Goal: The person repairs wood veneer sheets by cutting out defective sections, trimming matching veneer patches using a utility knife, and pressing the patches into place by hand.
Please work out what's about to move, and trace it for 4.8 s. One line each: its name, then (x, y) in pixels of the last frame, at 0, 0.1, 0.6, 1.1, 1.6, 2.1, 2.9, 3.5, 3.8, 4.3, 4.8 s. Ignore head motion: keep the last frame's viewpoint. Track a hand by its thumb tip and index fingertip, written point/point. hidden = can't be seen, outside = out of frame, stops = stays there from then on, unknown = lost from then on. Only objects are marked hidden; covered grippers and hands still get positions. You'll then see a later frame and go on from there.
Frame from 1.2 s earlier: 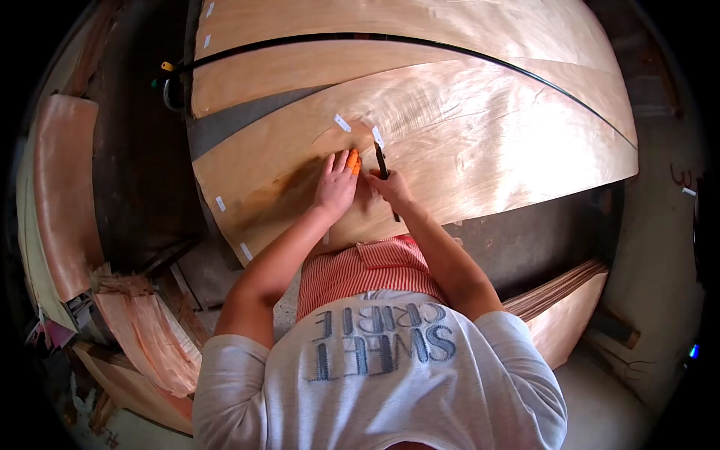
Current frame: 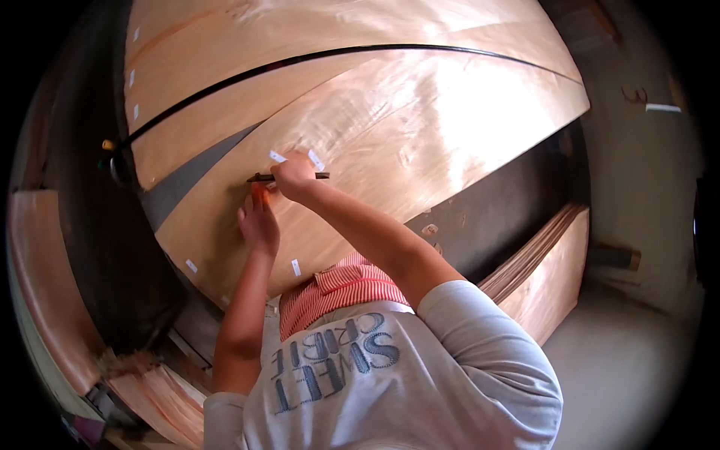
black utility knife: (289, 177) (301, 166) (442, 143) (464, 112) (456, 100) (456, 100) (467, 95) (481, 96) (468, 82) stops
white tape strip: hidden hidden (430, 130) (454, 100) (444, 95) (444, 95) (463, 88) (470, 88) (460, 81) stops
left hand: (263, 211)/(261, 189) (263, 213)/(261, 189) (368, 157)/(364, 131) (439, 119)/(441, 98) (442, 115)/(445, 95) (445, 112)/(446, 90) (446, 110)/(447, 94) (452, 97)/(448, 78) (452, 96)/(449, 76) (448, 93)/(449, 74) (450, 100)/(448, 86)
right hand: (280, 185)/(283, 179) (294, 172)/(295, 166) (434, 132)/(430, 137) (459, 105)/(454, 104) (449, 100)/(449, 100) (450, 100)/(450, 100) (468, 99)/(468, 97) (475, 89)/(472, 89) (461, 80)/(463, 84) (462, 76)/(462, 81) (464, 77)/(463, 78)

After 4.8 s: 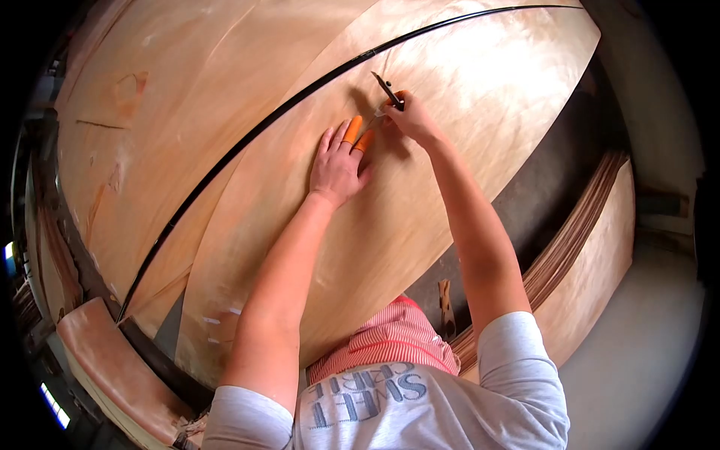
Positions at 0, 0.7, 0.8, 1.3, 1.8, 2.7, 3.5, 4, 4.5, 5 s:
black utility knife: (397, 102) (393, 100) (393, 100) (392, 92) (407, 96) (432, 164) (431, 127) (455, 224) (404, 169) (370, 317)
long black rod: (287, 106) (287, 106) (287, 106) (287, 106) (287, 106) (287, 106) (287, 106) (287, 106) (270, 114) (307, 230)
white tape strip: (379, 114) (379, 112) (379, 113) (380, 110) (384, 103) (409, 155) (387, 126) (385, 123) (385, 123) hidden
left hand: (370, 166)/(361, 142) (372, 164)/(367, 133) (372, 164)/(365, 132) (371, 163)/(364, 129) (371, 164)/(362, 130) (370, 162)/(363, 134) (391, 162)/(384, 125) (343, 133)/(331, 132) (202, 193)/(190, 189) (234, 319)/(223, 315)
right hand: (386, 108)/(388, 104) (383, 109)/(387, 103) (383, 110)/(386, 105) (384, 104)/(387, 102) (393, 98)/(394, 96) (419, 157)/(414, 153) (418, 129)/(418, 131) (445, 215)/(437, 215) (399, 161)/(392, 140) (374, 309)/(362, 293)

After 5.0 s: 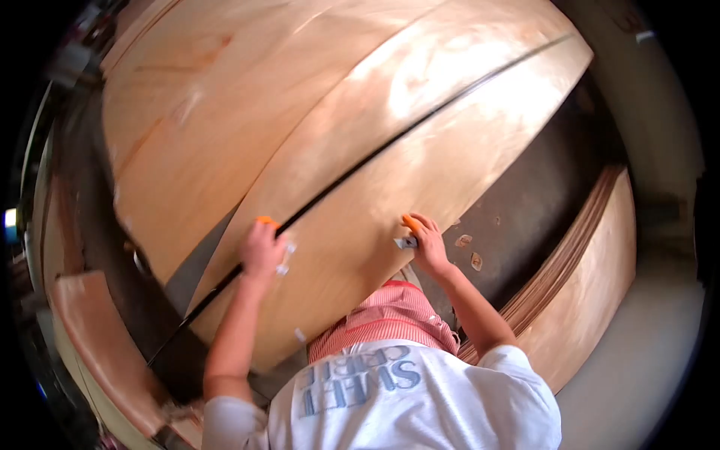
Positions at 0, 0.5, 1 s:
black utility knife: (412, 241) (347, 311) (324, 377)
long black rod: (366, 160) (316, 255) (287, 300)
left hand: (284, 235)/(274, 228) (251, 325)/(229, 315) (216, 376)/(207, 376)
right hand: (415, 235)/(407, 216) (352, 311)/(338, 297) (319, 377)/(312, 366)

